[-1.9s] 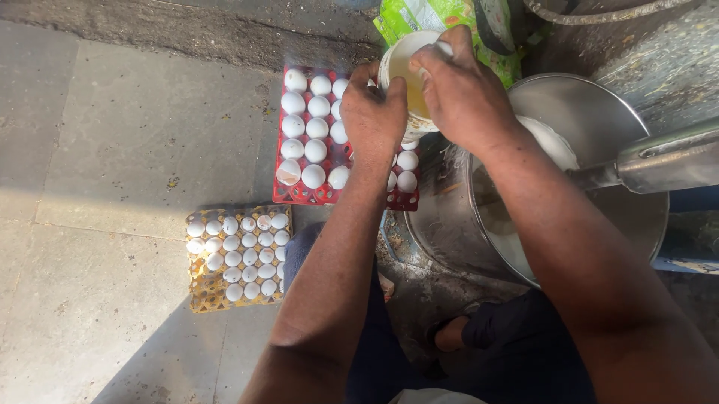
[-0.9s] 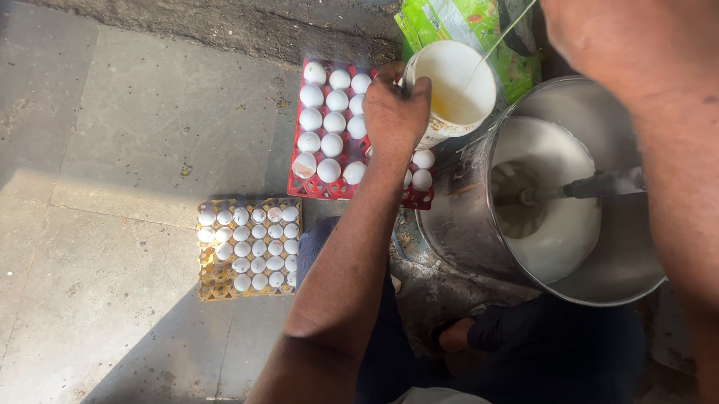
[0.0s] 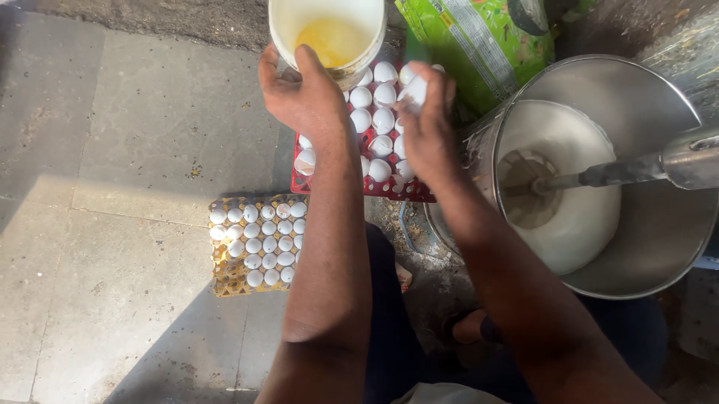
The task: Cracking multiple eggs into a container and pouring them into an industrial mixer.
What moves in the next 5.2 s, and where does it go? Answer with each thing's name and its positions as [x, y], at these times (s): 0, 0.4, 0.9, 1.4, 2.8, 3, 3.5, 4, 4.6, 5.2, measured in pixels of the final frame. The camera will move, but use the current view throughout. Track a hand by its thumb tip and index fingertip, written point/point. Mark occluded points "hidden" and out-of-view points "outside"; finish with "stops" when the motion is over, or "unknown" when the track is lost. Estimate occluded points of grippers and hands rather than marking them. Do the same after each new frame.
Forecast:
white plastic container: [328, 34] [330, 38] [332, 40] [324, 33] [481, 76] [529, 88] [589, 110] [470, 107] [452, 83] [458, 88]
white egg: [413, 92] [362, 128] [361, 140] [361, 148] stops
white egg: [364, 76] [369, 76] [375, 76] [379, 76] [429, 208] [428, 212] [427, 222] [426, 232] [547, 120] [545, 66]
left hand: [301, 50]/[282, 40] [297, 51]/[282, 40] [302, 55]/[285, 46] [297, 55]/[275, 46] [470, 87]/[458, 44] [525, 134]/[546, 81] [570, 182]/[624, 154] [445, 85]/[434, 75] [420, 75]/[409, 67] [428, 78]/[413, 67]
right hand: [405, 99]/[411, 68] [359, 144]/[358, 111] [352, 165]/[349, 137] [371, 79]/[371, 53] [415, 214]/[419, 188] [412, 222]/[412, 201] [411, 215]/[407, 201] [433, 232]/[415, 216] [549, 117]/[554, 96] [575, 49]/[545, 42]

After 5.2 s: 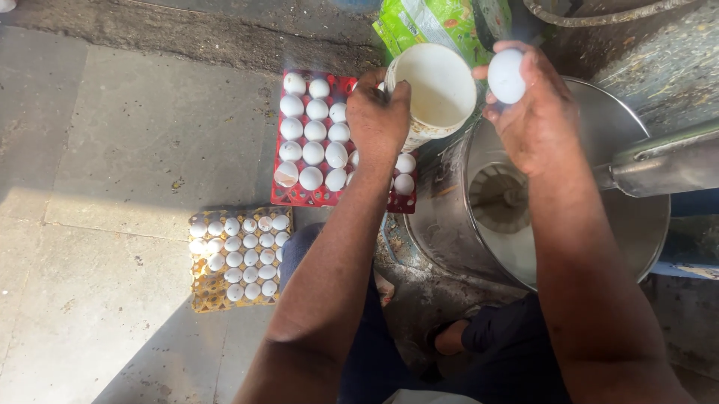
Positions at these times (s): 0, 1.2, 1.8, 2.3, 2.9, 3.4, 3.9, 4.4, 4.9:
white plastic container: [430, 94] [434, 98] [438, 95] [433, 92] [308, 44] [299, 45] [298, 48] [306, 48] [313, 48]
white egg: [508, 75] [448, 31] [451, 16] [428, 39] [410, 57] hidden hidden hidden hidden
left hand: [403, 84]/[389, 74] [410, 81]/[397, 73] [408, 81]/[397, 75] [406, 80]/[394, 76] [278, 58]/[267, 47] [268, 62]/[253, 52] [269, 67]/[257, 55] [275, 65]/[262, 55] [282, 64]/[268, 53]
right hand: [531, 59]/[506, 53] [454, 68]/[430, 51] [463, 56]/[437, 33] [502, 30]/[481, 7] [410, 38]/[407, 35] [360, 91]/[355, 68] [350, 118]/[361, 102] [341, 119]/[348, 76] [402, 101]/[398, 87]

